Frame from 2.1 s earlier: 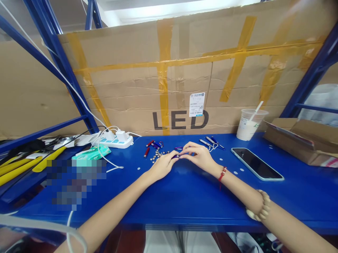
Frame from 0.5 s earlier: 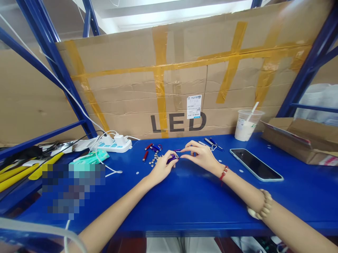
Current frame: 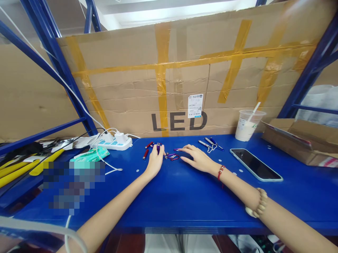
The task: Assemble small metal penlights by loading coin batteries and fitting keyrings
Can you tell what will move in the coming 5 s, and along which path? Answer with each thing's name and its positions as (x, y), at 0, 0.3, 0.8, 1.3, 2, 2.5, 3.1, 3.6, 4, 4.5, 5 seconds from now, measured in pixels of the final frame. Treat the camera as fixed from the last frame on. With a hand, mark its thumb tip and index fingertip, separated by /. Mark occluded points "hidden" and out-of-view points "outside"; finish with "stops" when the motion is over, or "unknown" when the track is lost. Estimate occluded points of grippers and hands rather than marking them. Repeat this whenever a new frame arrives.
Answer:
blue metal penlight: (158, 149) (167, 153) (168, 156) (167, 155) (163, 151) (164, 151) (167, 154) (166, 155) (167, 157) (168, 157) (169, 158)
blue carabiner keyring with end cap: (172, 155) (172, 155) (172, 155) (172, 155) (176, 153) (175, 155) (175, 157) (175, 156) (176, 159) (178, 150) (175, 153)
left hand: (164, 145)/(163, 151) (169, 157)/(169, 155) (168, 159)/(169, 159) (166, 158)/(168, 158) (173, 149)/(168, 153) (174, 152)/(168, 153) (174, 153)/(169, 157) (173, 153)/(168, 156) (174, 155)/(169, 158) (175, 158)/(170, 160) (176, 160)/(169, 163)
right hand: (181, 157)/(177, 150) (179, 161)/(174, 158) (180, 160)/(176, 158) (180, 160)/(175, 157) (177, 155)/(176, 154) (178, 158)/(173, 153) (177, 159)/(172, 156) (177, 159)/(172, 156) (176, 163)/(178, 166) (181, 151)/(180, 154) (177, 156)/(174, 157)

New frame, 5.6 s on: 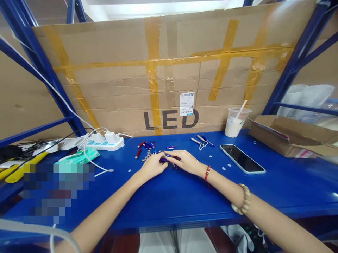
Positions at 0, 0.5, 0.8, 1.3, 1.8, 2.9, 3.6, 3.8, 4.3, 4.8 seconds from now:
blue metal penlight: (164, 160) (186, 143) (192, 142) stops
red metal penlight: (138, 153) (138, 153) (138, 153) (138, 153) hidden (151, 148) (143, 145) (140, 142) (141, 151) (142, 158)
blue carabiner keyring with end cap: (171, 158) hidden hidden hidden (200, 147) stops
left hand: (165, 162)/(165, 163) (159, 153)/(159, 151) (158, 152)/(157, 149) (157, 156)/(156, 156) (147, 149)/(150, 145) (154, 143)/(153, 147) (146, 135)/(144, 143) (143, 137)/(140, 145) (144, 151)/(142, 151) (146, 159)/(141, 159)
right hand: (167, 158)/(161, 154) (190, 141)/(189, 142) (196, 145)/(197, 142) (189, 140)/(187, 140) (178, 148)/(175, 148) (175, 154)/(174, 155) (175, 155)/(174, 155) (175, 156)/(173, 156) (174, 158)/(172, 160) (173, 161)/(170, 161)

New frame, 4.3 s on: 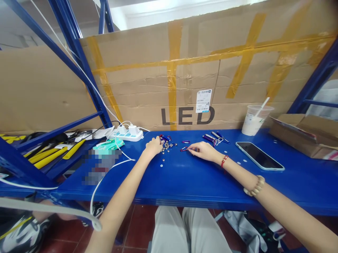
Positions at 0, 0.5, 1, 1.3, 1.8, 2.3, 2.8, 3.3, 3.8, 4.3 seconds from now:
red metal penlight: (161, 142) (160, 148) (168, 147) (171, 147) (174, 147) (173, 140) (175, 143) (177, 147) (179, 147) (179, 149)
left hand: (163, 142)/(160, 143) (164, 149)/(160, 150) (164, 149)/(168, 150) (174, 152)/(175, 151) (174, 148)/(174, 149) (174, 140)/(173, 142) (177, 145)/(178, 145) (178, 149)/(179, 149) (182, 149)/(182, 151) (181, 150)/(183, 151)
right hand: (190, 150)/(187, 152) (189, 153)/(186, 153) (189, 153)/(184, 152) (189, 154)/(185, 152) (189, 153)/(184, 152) (176, 160)/(171, 152) (181, 155)/(182, 154) (182, 155)/(184, 155) (184, 145)/(181, 146) (183, 148)/(183, 150)

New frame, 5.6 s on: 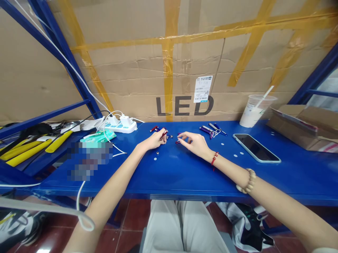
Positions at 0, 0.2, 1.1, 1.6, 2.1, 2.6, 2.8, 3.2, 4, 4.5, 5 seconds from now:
red metal penlight: (164, 136) (165, 137) (173, 136) (175, 139) (175, 139) (160, 135) (161, 135) (160, 133) (167, 134) (166, 135) (172, 139)
left hand: (166, 142)/(165, 138) (171, 144)/(168, 139) (177, 137)/(176, 142) (179, 140)/(179, 144) (180, 140)/(178, 145) (162, 141)/(160, 136) (162, 141)/(162, 137) (164, 141)/(163, 135) (176, 133)/(174, 135) (172, 126)/(172, 133) (176, 133)/(178, 141)

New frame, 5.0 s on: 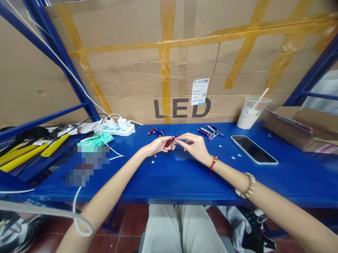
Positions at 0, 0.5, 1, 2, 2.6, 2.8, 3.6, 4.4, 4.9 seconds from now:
red metal penlight: (170, 142) (170, 143) (156, 131) (161, 135) (164, 135) (164, 136) (165, 135) (166, 138) (171, 142)
left hand: (174, 136)/(176, 144) (176, 138)/(176, 145) (165, 130)/(159, 133) (175, 139)/(163, 136) (177, 143)/(165, 137) (177, 144)/(165, 137) (177, 142)/(166, 137) (178, 140)/(167, 139) (179, 142)/(175, 145)

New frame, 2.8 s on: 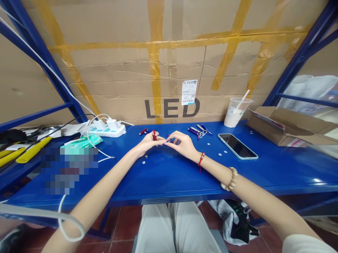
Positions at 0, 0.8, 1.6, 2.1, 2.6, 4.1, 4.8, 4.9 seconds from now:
red metal penlight: (154, 136) (155, 135) (156, 138) (161, 142) (166, 140) (168, 144) (166, 139) (165, 138)
left hand: (167, 143)/(156, 137) (167, 142)/(156, 137) (168, 140)/(158, 139) (170, 141)/(165, 145) (171, 141)/(170, 146) (168, 145)/(168, 145) (167, 139)/(168, 137) (167, 139)/(168, 137)
right hand: (166, 143)/(167, 141) (165, 142)/(165, 141) (167, 142)/(166, 141) (170, 136)/(169, 137) (170, 135)/(169, 136) (169, 142)/(172, 149) (170, 138)/(171, 136) (170, 138)/(171, 137)

